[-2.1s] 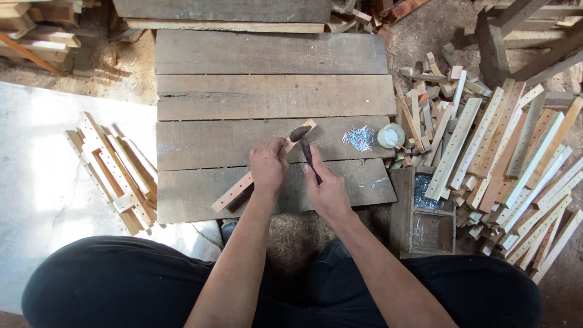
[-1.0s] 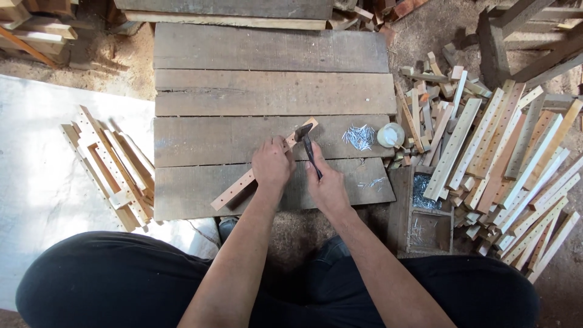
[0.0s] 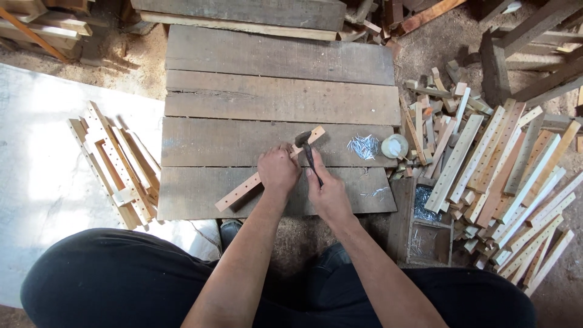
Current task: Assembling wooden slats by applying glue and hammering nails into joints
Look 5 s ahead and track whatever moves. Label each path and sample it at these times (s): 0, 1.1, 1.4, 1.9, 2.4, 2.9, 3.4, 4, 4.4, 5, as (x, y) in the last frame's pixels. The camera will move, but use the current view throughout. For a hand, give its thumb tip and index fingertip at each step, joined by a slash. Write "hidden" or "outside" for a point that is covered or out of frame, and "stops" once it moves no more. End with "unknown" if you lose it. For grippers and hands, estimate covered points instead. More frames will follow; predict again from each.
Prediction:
dark metal hammer: (309, 154) (307, 156) (332, 161) (334, 172) (334, 172) (334, 172) (334, 172) (334, 172) (325, 175) (333, 166)
small steel nail: hidden hidden hidden hidden hidden (375, 192) (349, 168) (309, 156) (279, 143) (285, 144)
left hand: (294, 157)/(289, 153) (291, 160)/(288, 151) (288, 158)/(282, 157) (294, 155)/(279, 146) (358, 191)/(355, 189) (352, 186)/(350, 184) (342, 171)/(345, 169) (306, 153)/(310, 153) (280, 140)/(284, 142) (285, 143)/(286, 144)
right hand: (312, 173)/(314, 152) (310, 173)/(314, 150) (329, 169)/(335, 155) (334, 181)/(333, 182) (375, 201)/(379, 200) (377, 195)/(377, 194) (358, 169)/(357, 164) (313, 155)/(311, 155) (318, 163)/(323, 162) (326, 171)/(322, 180)

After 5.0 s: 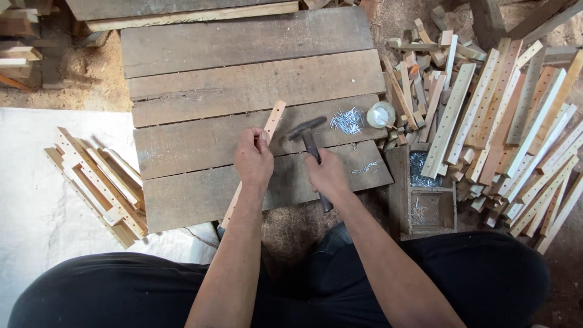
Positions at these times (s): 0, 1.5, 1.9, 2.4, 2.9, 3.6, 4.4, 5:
dark metal hammer: (312, 151) (286, 141) (283, 142) (282, 138) (277, 142) (293, 143) (322, 166) (322, 166)
pinkish drilled slat assembly: (252, 165) (254, 167) (254, 168) (252, 173) (255, 165) (253, 164) (242, 144) (287, 178)
left hand: (262, 135)/(263, 135) (266, 136)/(266, 135) (266, 144)/(265, 137) (266, 143)/(267, 140) (263, 143)/(265, 140) (261, 144)/(262, 139) (272, 159)/(289, 151) (318, 165)/(311, 163)
right hand: (309, 156)/(307, 166) (289, 158)/(293, 139) (287, 160)/(291, 140) (288, 155)/(291, 130) (283, 159)/(283, 133) (292, 158)/(296, 136) (308, 154)/(305, 160) (354, 180)/(356, 179)

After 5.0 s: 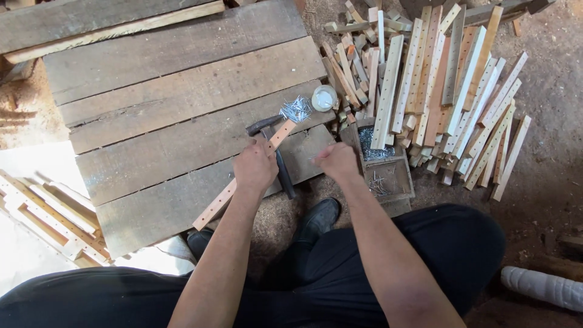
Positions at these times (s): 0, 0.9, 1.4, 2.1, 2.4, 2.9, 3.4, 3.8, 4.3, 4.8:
dark metal hammer: (278, 158) (278, 158) (278, 158) (278, 158) (278, 158) (278, 158) (273, 148) (250, 129) (225, 151) (230, 149)
pinkish drilled slat assembly: (245, 175) (229, 177) (239, 179) (205, 179) stops
small steel nail: hidden hidden (314, 157) (241, 151) (226, 148) (208, 150) (210, 148) (216, 147) hidden hidden
left hand: (271, 156)/(265, 155) (253, 155)/(248, 154) (265, 159)/(260, 160) (224, 152)/(211, 138) (223, 150)/(224, 147) (210, 147)/(216, 150) (209, 149)/(214, 149) (216, 150)/(217, 148) (216, 149)/(218, 146) (219, 153)/(220, 146)
right hand: (313, 165)/(315, 163) (316, 151)/(315, 153) (313, 161)/(312, 160) (244, 145)/(241, 146) (229, 146)/(228, 147) (235, 138)/(236, 136) (269, 151)/(284, 147) (255, 149)/(256, 140) (246, 170)/(240, 149) (250, 168)/(245, 149)

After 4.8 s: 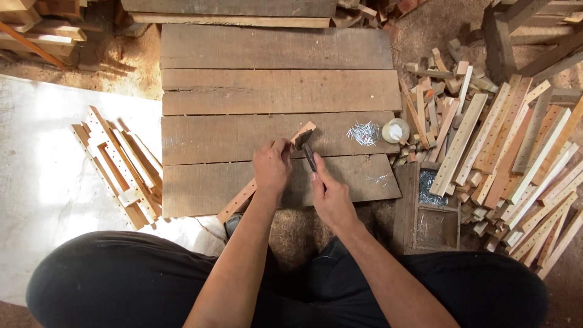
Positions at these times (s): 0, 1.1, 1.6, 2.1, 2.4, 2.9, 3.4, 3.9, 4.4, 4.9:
dark metal hammer: (308, 153) (310, 149) (309, 150) (322, 139) (319, 141) (309, 145) (310, 150) (332, 156) (331, 164) (331, 164)
pinkish drilled slat assembly: (266, 172) (273, 166) (274, 167) (276, 164) (276, 168) (279, 164) (279, 163) (275, 162) (293, 163) (254, 151)
left hand: (286, 152)/(289, 146) (289, 156)/(291, 145) (289, 155)/(292, 146) (296, 147)/(291, 137) (293, 149)/(291, 137) (296, 149)/(291, 137) (297, 147)/(293, 137) (287, 145)/(288, 145) (292, 135)/(306, 134) (247, 135)/(252, 137)
right hand: (317, 176)/(316, 156) (316, 171)/(317, 151) (314, 172)/(315, 149) (324, 166)/(329, 143) (321, 165)/(324, 143) (314, 167)/(316, 145) (315, 173)/(317, 150) (333, 168)/(338, 154) (294, 176)/(299, 181) (249, 180)/(255, 173)

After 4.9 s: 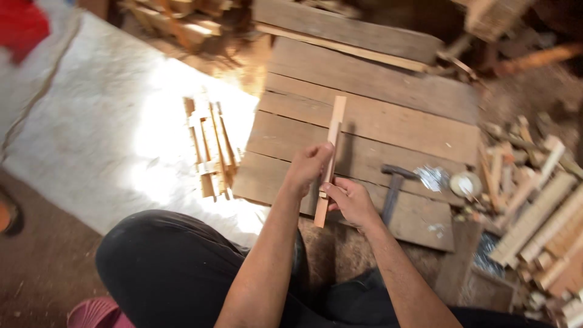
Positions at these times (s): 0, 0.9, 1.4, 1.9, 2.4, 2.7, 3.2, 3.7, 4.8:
pinkish drilled slat assembly: (330, 161) (228, 122) (240, 124) stops
reddish-brown wooden slat: outside outside outside outside outside outside outside (557, 225) (517, 202)
left hand: (333, 145)/(333, 148) (219, 145)/(227, 146) (289, 142)/(295, 142) (435, 190)/(430, 178) (512, 254)/(506, 239) (519, 261)/(514, 248) (525, 266)/(519, 254) (526, 235)/(525, 232) (480, 222)/(488, 213)
right hand: (323, 185)/(326, 181) (221, 141)/(234, 148) (295, 149)/(294, 143) (433, 199)/(436, 189) (507, 246)/(507, 244) (538, 260)/(533, 258) (554, 287)/(554, 286) (519, 264)/(515, 265) (444, 246)/(447, 247)

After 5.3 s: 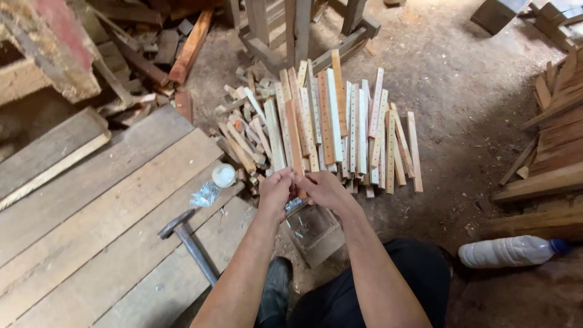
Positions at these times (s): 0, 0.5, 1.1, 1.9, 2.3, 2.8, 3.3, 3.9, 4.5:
reddish-brown wooden slat: (295, 148) (295, 133) stops
pale whitish drilled slat: (334, 115) (334, 112) (193, 190) (149, 239) (154, 238) (154, 238) (154, 238) (150, 241) (125, 226)
short grey-brown wooden stick: hidden hidden hidden hidden (239, 140) (236, 137) (242, 157) (133, 245) (169, 250)
left hand: (290, 177)/(289, 170) (296, 166)/(294, 163) (207, 205)/(196, 196) (191, 215)/(187, 207) (250, 167)/(248, 159) (249, 155)/(250, 152) (241, 154)/(253, 162) (137, 256)/(143, 251) (160, 254)/(172, 256)
right hand: (301, 182)/(306, 196) (329, 154)/(326, 158) (227, 238)/(231, 236) (208, 211)/(206, 212) (261, 160)/(257, 152) (261, 156)/(271, 160) (267, 168)/(271, 175) (168, 267)/(176, 263) (165, 208)/(172, 220)

